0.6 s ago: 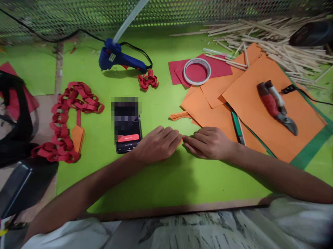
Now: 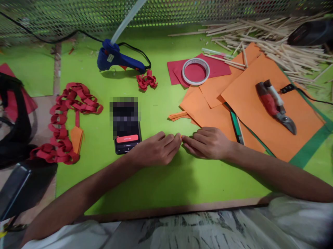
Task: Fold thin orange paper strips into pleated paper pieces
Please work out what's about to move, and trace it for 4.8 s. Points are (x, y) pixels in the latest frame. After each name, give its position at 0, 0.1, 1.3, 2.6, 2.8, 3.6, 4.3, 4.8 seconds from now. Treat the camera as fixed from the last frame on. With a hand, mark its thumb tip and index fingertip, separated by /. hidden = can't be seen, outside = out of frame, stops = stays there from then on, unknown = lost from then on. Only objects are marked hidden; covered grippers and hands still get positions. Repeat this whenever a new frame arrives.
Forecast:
left hand: (174, 145)/(181, 140) (174, 146)/(181, 141) (175, 150)/(180, 143) (176, 151)/(182, 143) (175, 150)/(182, 144) (176, 152)/(182, 142) (184, 156)/(183, 140) (185, 157)/(183, 141)

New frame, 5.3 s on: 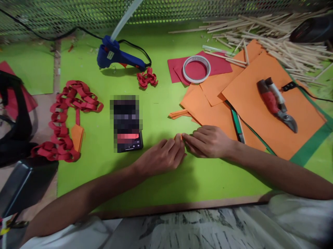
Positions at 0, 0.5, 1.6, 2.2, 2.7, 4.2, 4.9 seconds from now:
folded orange paper strip: (180, 137) (179, 137) (179, 138) (180, 137) (168, 139) (187, 144) (187, 144)
left hand: (184, 153)/(183, 140) (185, 154)/(181, 140) (185, 156)/(183, 140) (186, 160)/(183, 143) (185, 160)/(183, 146) (184, 158)/(187, 141) (179, 153)/(184, 140)
right hand: (187, 144)/(185, 138) (188, 143)/(183, 136) (188, 145)/(182, 136) (187, 145)/(183, 136) (187, 147)/(185, 139) (187, 135)/(187, 130) (187, 135)/(185, 129)

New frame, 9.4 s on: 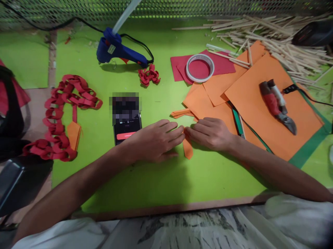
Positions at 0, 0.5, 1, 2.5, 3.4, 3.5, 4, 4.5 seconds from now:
right hand: (190, 132)/(189, 132) (190, 133)/(190, 132) (189, 136)/(190, 133) stops

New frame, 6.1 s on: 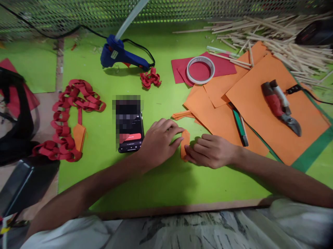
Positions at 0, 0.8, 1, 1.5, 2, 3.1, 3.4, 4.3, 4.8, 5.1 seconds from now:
right hand: (188, 155)/(190, 149) (187, 155)/(185, 144) (188, 146)/(187, 137) stops

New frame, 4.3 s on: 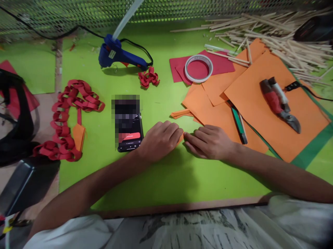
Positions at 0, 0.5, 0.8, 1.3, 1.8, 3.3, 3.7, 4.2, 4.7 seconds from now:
left hand: (181, 135)/(179, 133) (181, 139)/(183, 132) (180, 141)/(183, 134) (181, 144)/(183, 133) (180, 142)/(181, 134) (176, 140)/(184, 135) (182, 131)/(178, 131) (180, 132)/(178, 132) (180, 133)/(178, 132)

